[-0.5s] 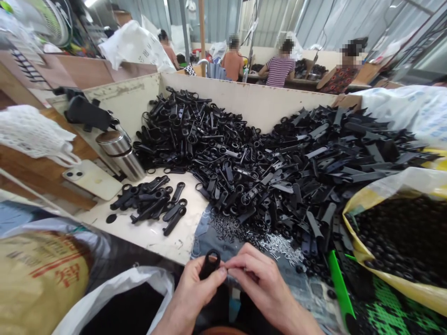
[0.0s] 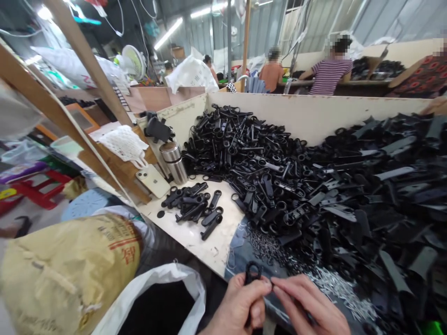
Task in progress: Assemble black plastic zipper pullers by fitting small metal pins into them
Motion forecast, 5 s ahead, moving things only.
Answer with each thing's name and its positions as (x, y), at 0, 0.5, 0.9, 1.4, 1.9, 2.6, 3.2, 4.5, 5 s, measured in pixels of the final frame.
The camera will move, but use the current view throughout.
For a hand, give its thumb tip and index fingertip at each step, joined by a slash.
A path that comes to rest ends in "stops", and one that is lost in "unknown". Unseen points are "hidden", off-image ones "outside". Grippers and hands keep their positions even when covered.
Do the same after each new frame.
black plastic puller body with ring end: (251, 281) (254, 279) (256, 286) (260, 279) (262, 280) (254, 276) (253, 277) (247, 264) (253, 255)
thin metal pick tool: hidden hidden hidden (276, 287) (283, 294) (272, 288) (263, 284) (281, 312) (325, 219)
left hand: (275, 279)/(264, 290) (275, 273)/(260, 291) (267, 287)/(263, 283) (268, 292)/(266, 276) (267, 294)/(271, 285) (264, 272)/(260, 277) (264, 275)/(261, 283) (252, 268)/(248, 258) (269, 259)/(259, 255)
right hand: (281, 297)/(270, 285) (277, 289)/(270, 281) (279, 279)/(273, 277) (273, 282)/(267, 280) (276, 281)/(268, 289) (282, 295)/(268, 268) (280, 294)/(262, 284) (298, 324)/(289, 315) (331, 231)/(327, 228)

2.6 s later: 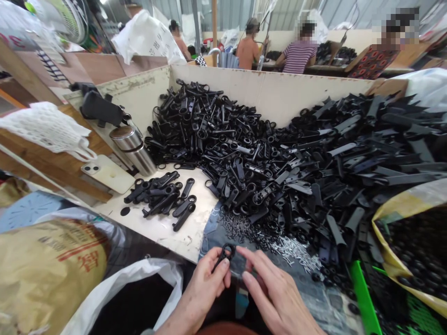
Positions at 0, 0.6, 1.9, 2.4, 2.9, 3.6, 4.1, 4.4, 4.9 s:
black plastic puller body with ring end: (224, 259) (224, 260) (217, 246) (219, 239) (217, 248) (219, 255) (211, 251) (208, 243) (211, 236)
flat black plastic cover strip: hidden hidden hidden hidden hidden (310, 206) (247, 262) (244, 258) (226, 249)
thin metal pick tool: (240, 267) (233, 264) (249, 284) (287, 196) (282, 201) hidden hidden hidden hidden
left hand: (232, 254)/(231, 257) (233, 256)/(232, 263) (224, 251)/(221, 242) (236, 242)/(229, 239) (224, 247)/(224, 242) (224, 255)/(227, 255) (219, 247)/(217, 251) (217, 243)/(215, 242) (210, 243)/(213, 227)
right hand: (248, 271)/(236, 249) (248, 270)/(232, 264) (262, 291)/(255, 285) (291, 206)/(289, 203) (289, 209)/(284, 203) (299, 203)/(302, 200) (254, 257)/(250, 254) (253, 260)/(248, 261) (236, 252)/(232, 255)

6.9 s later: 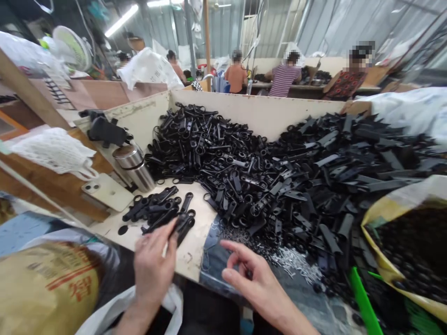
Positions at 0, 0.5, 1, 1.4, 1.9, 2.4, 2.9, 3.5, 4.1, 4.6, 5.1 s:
black plastic puller body with ring end: hidden (217, 203) (246, 230) (244, 262) (253, 275) (241, 283) (244, 292) (232, 289) (228, 301) (231, 313) (220, 281)
thin metal pick tool: hidden hidden hidden (298, 232) (272, 267) hidden hidden hidden hidden hidden (237, 265)
left hand: (178, 235)/(181, 222) (201, 228)/(207, 220) (241, 243)/(241, 219) (245, 248)/(250, 243) (260, 265)/(261, 262) (254, 290)/(257, 274) (250, 295)/(258, 287) (243, 292)/(237, 278) (242, 294)/(237, 286) (244, 304)/(247, 305) (234, 274)/(230, 270)
right hand: (225, 270)/(221, 243) (231, 221)/(224, 224) (244, 230)/(245, 221) (295, 231)/(287, 228) (269, 265)/(258, 264) (260, 276)/(248, 280) (257, 285)/(249, 265) (237, 270)/(231, 267) (237, 285)/(226, 274) (242, 295)/(230, 279) (239, 260)/(235, 264)

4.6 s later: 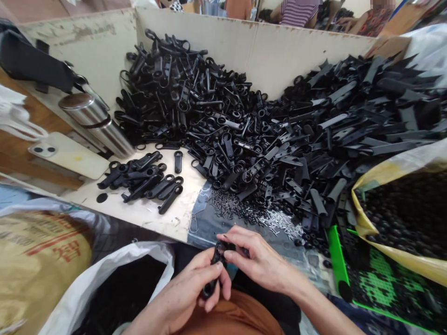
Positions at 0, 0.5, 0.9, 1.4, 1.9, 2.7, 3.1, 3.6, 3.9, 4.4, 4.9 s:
black plastic puller body with ring end: (214, 269) (204, 243) (209, 228) (215, 233) (228, 229) (229, 229) (232, 229) (207, 226) (207, 229) (213, 229) (221, 237)
thin metal pick tool: hidden (222, 227) (239, 244) (248, 227) (257, 211) (249, 217) (245, 221) (256, 224) (252, 227) (257, 234) (251, 238)
left hand: (227, 261)/(230, 260) (218, 237)/(216, 232) (228, 228)/(220, 232) (225, 231)/(224, 233) (225, 229)/(228, 232) (222, 230)/(229, 228) (224, 227)/(233, 225) (229, 220)/(224, 229) (228, 222)/(223, 231) (234, 227)/(228, 236) (240, 231)/(229, 243)
right hand: (225, 253)/(215, 241) (225, 223)/(221, 226) (240, 235)/(232, 235) (261, 222)/(253, 224) (256, 210)/(250, 206) (264, 223)/(259, 229) (250, 219)/(246, 222) (237, 222)/(233, 227) (232, 226)/(228, 231) (236, 233)/(231, 237) (243, 239)/(237, 239)

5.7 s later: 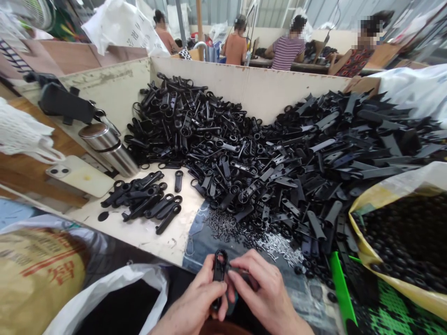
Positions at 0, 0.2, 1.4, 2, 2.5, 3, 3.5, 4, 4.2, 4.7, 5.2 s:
black plastic puller body with ring end: (219, 270) (220, 268) (216, 264) (216, 264) (215, 263) (216, 265) (218, 267) (189, 245) (205, 248) (210, 242) (211, 244)
flat black plastic cover strip: hidden hidden hidden hidden hidden hidden hidden hidden hidden (266, 209) (223, 253)
thin metal pick tool: (237, 270) (234, 272) (231, 272) (222, 271) (222, 270) (221, 269) (222, 272) (253, 219) (264, 200) (296, 205) (270, 235)
left hand: (228, 285)/(227, 263) (227, 281)/(221, 258) (223, 263)/(224, 270) (221, 264)/(225, 271) (221, 263)/(222, 273) unknown
right hand: (235, 269)/(231, 268) (230, 270)/(225, 269) (246, 282)/(228, 266) (233, 281)/(219, 279) (233, 285)/(219, 277) (235, 290)/(223, 284) (234, 289)/(225, 279) (255, 275)/(248, 273) (260, 212)/(259, 209) (273, 206)/(281, 221) (233, 262)/(234, 246)

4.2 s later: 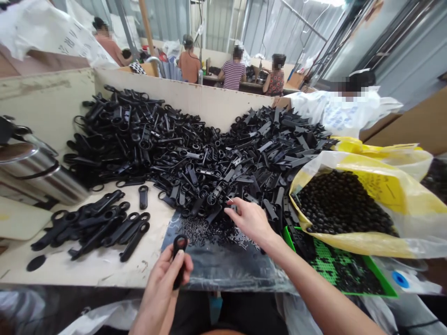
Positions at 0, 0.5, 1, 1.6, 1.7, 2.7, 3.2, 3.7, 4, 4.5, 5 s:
black plastic puller body with ring end: (179, 258) (184, 251) (184, 252) (187, 251) (188, 251) (199, 271) (190, 268) (89, 225) (94, 209) hidden hidden
flat black plastic cover strip: hidden (231, 206) (197, 258) (192, 259) (193, 260) (195, 281) (189, 277) (86, 234) hidden hidden hidden
thin metal pick tool: (229, 199) (251, 197) (235, 227) (206, 278) (205, 277) (214, 261) (196, 242) (180, 226) (173, 218) (173, 237) (183, 241)
left hand: (186, 248)/(186, 245) (191, 245)/(190, 237) (196, 252)/(190, 238) (195, 253)/(198, 247) (196, 254)/(197, 248) (200, 280)/(207, 273) (194, 269)/(197, 274) (95, 236)/(90, 215) (104, 223)/(111, 208) (141, 194)/(138, 192) (143, 198)/(149, 194)
right hand: (227, 210)/(226, 208) (235, 202)/(244, 213) (207, 262)/(207, 248) (203, 273)/(196, 264) (201, 276)/(194, 265) (194, 275)/(198, 272) (194, 278)/(195, 257) (196, 240)/(189, 231) (180, 221)/(176, 222) (182, 235)/(182, 239) (195, 238)/(185, 233)

